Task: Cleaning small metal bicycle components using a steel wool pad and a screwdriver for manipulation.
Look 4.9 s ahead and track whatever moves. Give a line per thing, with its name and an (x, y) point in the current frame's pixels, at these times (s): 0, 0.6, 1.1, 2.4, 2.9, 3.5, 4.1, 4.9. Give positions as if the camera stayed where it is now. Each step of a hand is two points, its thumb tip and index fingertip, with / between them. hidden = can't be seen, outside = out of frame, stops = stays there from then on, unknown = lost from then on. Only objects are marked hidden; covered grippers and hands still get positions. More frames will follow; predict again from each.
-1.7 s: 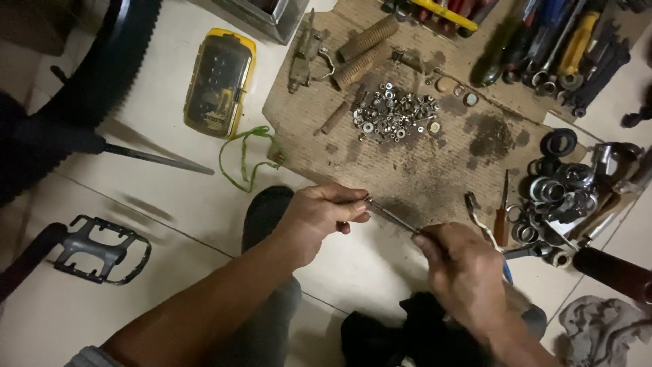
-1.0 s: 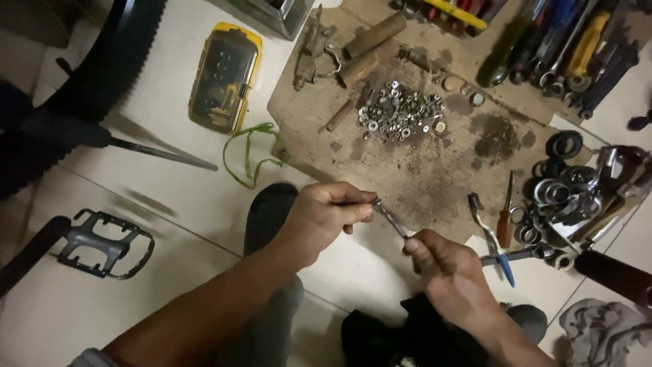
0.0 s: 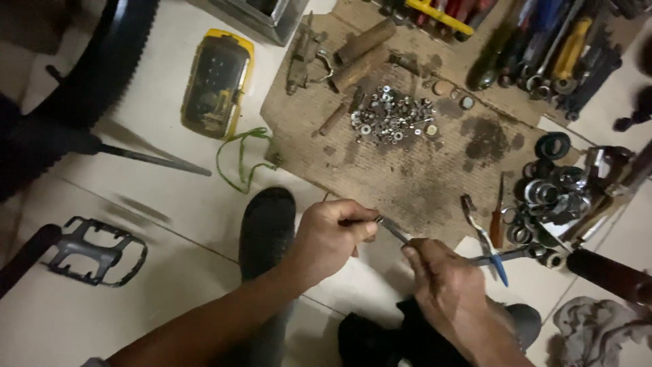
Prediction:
wooden-handled screwdriver: (433, 265) (438, 267) (421, 269) (427, 281) (454, 284) (467, 285) (462, 293) (442, 271)
small shiny metal lever part: (364, 220) (365, 226) (362, 218) (363, 220) (364, 225) (368, 230) (373, 235) (379, 221)
left hand: (369, 231)/(376, 221) (367, 235)/(377, 222) (365, 230)/(374, 216) (366, 230)/(376, 220) (371, 236)/(378, 226) (378, 241)/(383, 231) (381, 248)/(388, 235) (380, 240)/(391, 215)
right hand: (410, 254)/(409, 252) (412, 254)/(412, 251) (398, 254)/(394, 271) (401, 252)/(396, 272) (408, 250)/(409, 245) (418, 250)/(411, 248) (409, 257)/(407, 256) (415, 239)/(405, 245)

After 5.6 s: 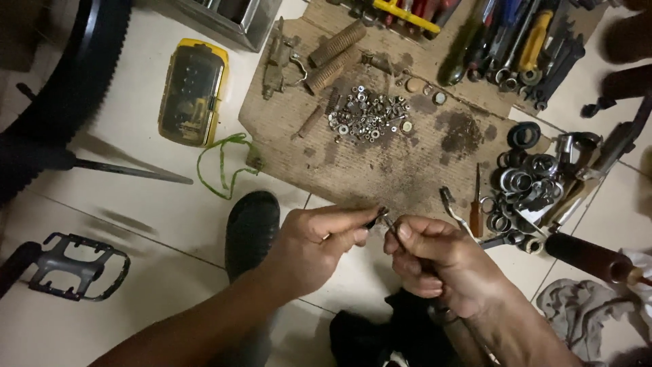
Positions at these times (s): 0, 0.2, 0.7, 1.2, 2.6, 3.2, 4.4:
wooden-handled screwdriver: (426, 280) (426, 281) (418, 283) (392, 267) (456, 251) (431, 269) (406, 287)
small shiny metal lever part: (369, 219) (369, 216) (348, 197) (348, 200) (351, 209) (367, 213) (342, 196)
left hand: (359, 238)/(373, 215) (360, 234)/(374, 210) (348, 213)/(358, 187) (347, 215)/(353, 190) (360, 223)/(364, 203) (359, 231)/(366, 213) (330, 202)/(344, 198)
right hand: (401, 232)/(392, 249) (399, 224)/(386, 242) (396, 234)/(384, 253) (391, 231)/(381, 231) (394, 217)/(394, 208) (398, 228)/(385, 237) (379, 230)/(363, 242)

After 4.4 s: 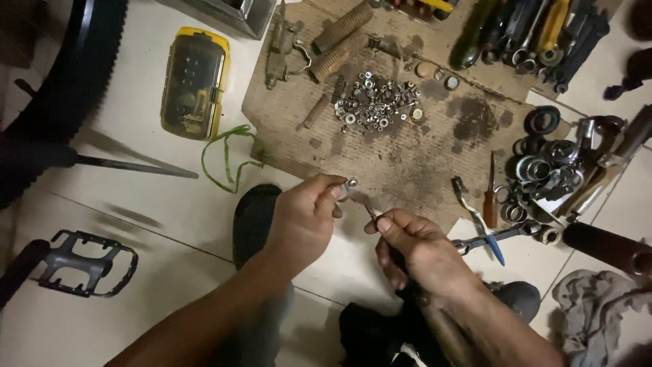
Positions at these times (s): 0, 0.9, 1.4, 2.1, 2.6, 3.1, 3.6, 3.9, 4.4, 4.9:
wooden-handled screwdriver: (411, 280) (414, 276) (425, 285) (371, 259) (403, 273) (403, 273) (403, 273) (403, 273) (389, 265) (392, 260)
small shiny metal lever part: (344, 189) (351, 199) (365, 198) (344, 196) (383, 233) (609, 205) hidden hidden hidden hidden
left hand: (333, 194)/(347, 190) (355, 206)/(358, 190) (358, 218)/(365, 195) (339, 198)/(340, 190) (379, 241)/(382, 222) (382, 259)/(385, 245) (378, 252)/(378, 242) (370, 235)/(374, 229) (370, 237)/(375, 234) (366, 229)/(371, 225)
right hand: (383, 222)/(367, 235) (383, 210)/(372, 221) (399, 213)/(389, 229) (354, 236)/(347, 232) (400, 257)/(398, 228) (600, 204)/(608, 204) (453, 288)/(480, 266) (441, 289)/(463, 265) (388, 308)/(386, 263) (387, 289)/(380, 259)

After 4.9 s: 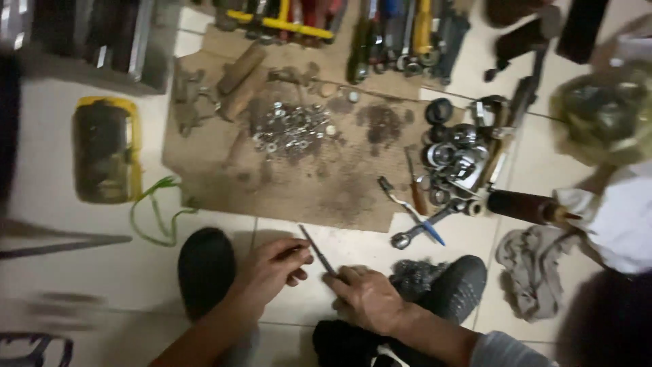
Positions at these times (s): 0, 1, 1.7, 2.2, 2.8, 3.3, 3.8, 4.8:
wooden-handled screwdriver: (335, 275) (331, 270) (326, 277) (328, 275) (330, 273) (331, 272) (334, 270) (350, 276)
small rusty metal clamp bracket: hidden hidden hidden hidden hidden (269, 74) (312, 70) (332, 144)
left hand: (302, 253)/(309, 248) (296, 237)/(299, 235) (266, 159)/(265, 156) (257, 143)/(249, 122) (274, 123)/(269, 110) (271, 84)/(278, 75) (292, 112)/(305, 75) (341, 159)/(343, 138)
right hand: (340, 305)/(327, 277) (337, 301)/(323, 275) (333, 309)/(318, 282) (336, 312)/(320, 282) (338, 308)/(322, 281) (339, 308)/(323, 281) (339, 304)/(324, 279) (359, 286)/(347, 268)

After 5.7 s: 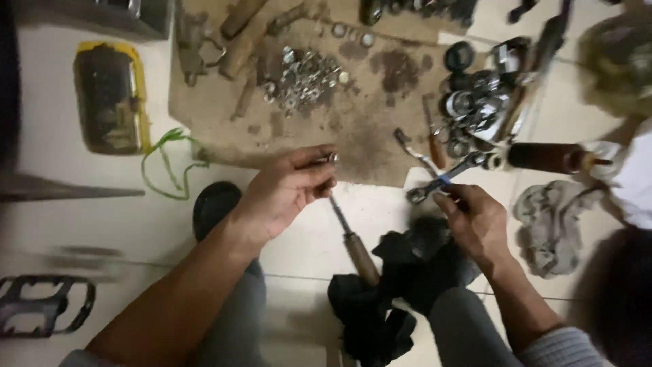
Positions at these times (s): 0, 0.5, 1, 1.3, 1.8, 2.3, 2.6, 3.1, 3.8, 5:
wooden-handled screwdriver: (349, 236) (355, 243) (364, 240) (355, 246) (367, 230) (377, 222) (375, 222) (373, 223) (376, 223) (384, 228)
small rusty metal clamp bracket: (328, 160) (315, 163) (304, 158) (310, 163) (303, 160) (303, 156) (303, 157) (303, 158) (302, 159) (299, 145)
left hand: (331, 170)/(336, 152) (311, 165)/(323, 149) (297, 163)/(309, 148) (304, 168)/(313, 155) (298, 164)/(310, 151) (297, 162)/(308, 147) (297, 163)/(309, 149) (299, 164)/(308, 153) (300, 167)/(306, 151) (295, 152)/(305, 137)
right hand: (434, 203)/(440, 193) (356, 264)/(364, 234) (383, 282)/(376, 271) (355, 272)/(358, 253) (394, 259)/(376, 240) (401, 245)/(389, 230) (400, 247)/(387, 230) (402, 244)/(386, 237) (412, 239)/(386, 237) (418, 247)/(395, 236)

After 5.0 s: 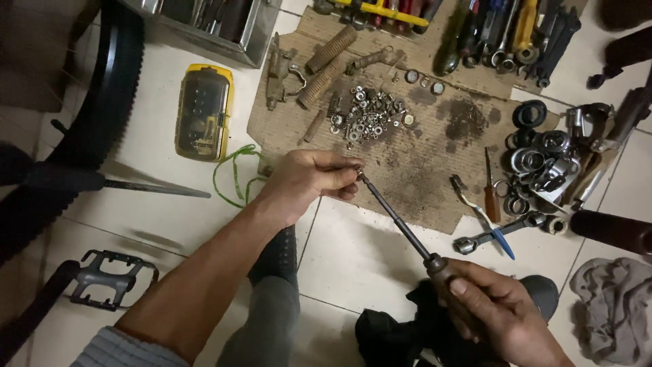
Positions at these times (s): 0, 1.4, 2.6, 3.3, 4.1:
wooden-handled screwdriver: (431, 261) (418, 263) (363, 279) stops
small rusty metal clamp bracket: (354, 171) (339, 165) (367, 180) (378, 186) (404, 209)
left hand: (351, 177)/(360, 164) (338, 162)/(348, 161) (360, 166)/(365, 162) (370, 173)/(377, 183) (380, 206)/(392, 197)
right hand: (457, 286)/(434, 271) (441, 277)/(412, 273) (375, 193)/(378, 181) (391, 181)/(377, 183) (426, 209)/(418, 195)

